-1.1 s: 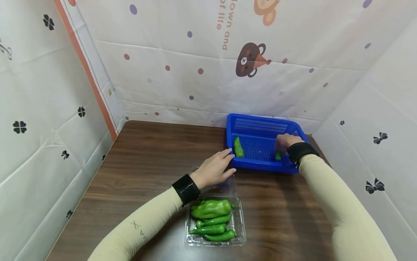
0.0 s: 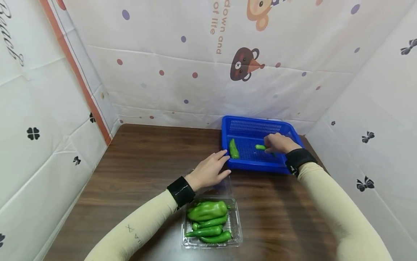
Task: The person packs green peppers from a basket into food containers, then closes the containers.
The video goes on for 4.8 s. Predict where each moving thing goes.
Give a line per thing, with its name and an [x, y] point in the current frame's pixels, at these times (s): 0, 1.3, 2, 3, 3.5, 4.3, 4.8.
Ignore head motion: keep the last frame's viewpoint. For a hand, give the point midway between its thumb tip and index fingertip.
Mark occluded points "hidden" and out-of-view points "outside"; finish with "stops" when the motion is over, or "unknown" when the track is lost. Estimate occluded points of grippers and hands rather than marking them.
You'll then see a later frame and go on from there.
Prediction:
small slim green pepper: [263, 147] [243, 161] [230, 182] [215, 217] [223, 220] [227, 225] [229, 225]
left hand: [232, 165] [215, 184] [201, 201] [195, 216] [195, 220] unknown
right hand: [269, 151] [248, 166] [235, 189] [218, 222] [228, 219] [228, 230] [230, 231]

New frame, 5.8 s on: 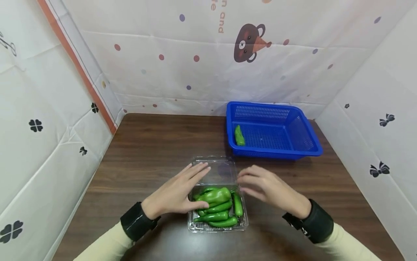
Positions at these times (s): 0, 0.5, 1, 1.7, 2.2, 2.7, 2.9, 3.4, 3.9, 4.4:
broad tapered light green pepper: [239, 136] [239, 136] [239, 136] [239, 136] [239, 138] [238, 138] [237, 138] [239, 139] [242, 135] [248, 126]
left hand: [210, 188] [225, 155] [230, 142] [235, 137] [236, 138] [237, 142] [237, 142] [237, 142] [237, 142] [232, 140]
right hand: [240, 189] [245, 133] [243, 128] [243, 130] [241, 138] [241, 141] [242, 143] [244, 142] [249, 140] [255, 133]

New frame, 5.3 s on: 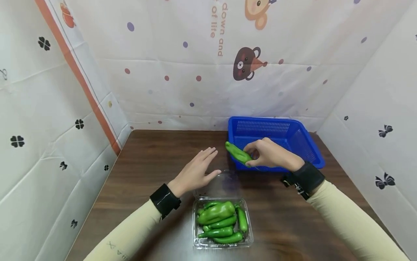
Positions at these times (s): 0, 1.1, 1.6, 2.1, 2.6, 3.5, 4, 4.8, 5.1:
small slim green pepper: [242, 220] [242, 220] [242, 220] [242, 220] [242, 220] [242, 220] [240, 217] [235, 220] [236, 213]
broad tapered light green pepper: [239, 154] [222, 205] [215, 216] [214, 217] [215, 218] [216, 220] [214, 221] [208, 223] [210, 216]
clear plastic clamshell container with green peppers: [222, 223] [222, 223] [222, 223] [222, 223] [222, 223] [223, 219] [220, 220] [215, 221] [217, 215]
left hand: [219, 163] [203, 181] [202, 182] [203, 184] [199, 181] [196, 191] [195, 193] [190, 194] [191, 189]
right hand: [246, 161] [232, 208] [229, 220] [227, 216] [228, 216] [241, 186] [239, 187] [236, 190] [239, 186]

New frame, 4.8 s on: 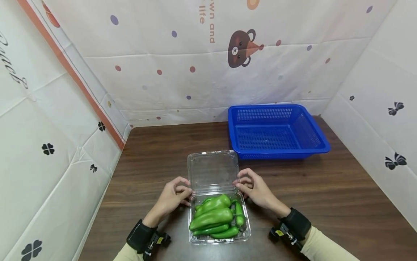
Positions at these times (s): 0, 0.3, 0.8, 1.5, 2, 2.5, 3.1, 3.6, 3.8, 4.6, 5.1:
small slim green pepper: [239, 214] [240, 207] [240, 193] [240, 188] [240, 190] [241, 191] [241, 191] [243, 192] [244, 192] [244, 191] [242, 188]
broad tapered light green pepper: [212, 218] [214, 211] [216, 197] [216, 193] [217, 194] [217, 194] [218, 195] [221, 195] stops
clear plastic clamshell container with green peppers: [219, 217] [220, 211] [222, 197] [222, 192] [221, 193] [222, 193] [222, 193] [224, 193] [225, 194] [224, 189] [223, 188]
left hand: [192, 190] [193, 186] [195, 178] [194, 184] [200, 197] [200, 199] [202, 213] [204, 214] [206, 215] [203, 211] [204, 212]
right hand: [239, 183] [241, 179] [243, 160] [247, 182] [246, 197] [247, 200] [250, 198] [252, 205] [250, 210] [249, 210] [248, 207]

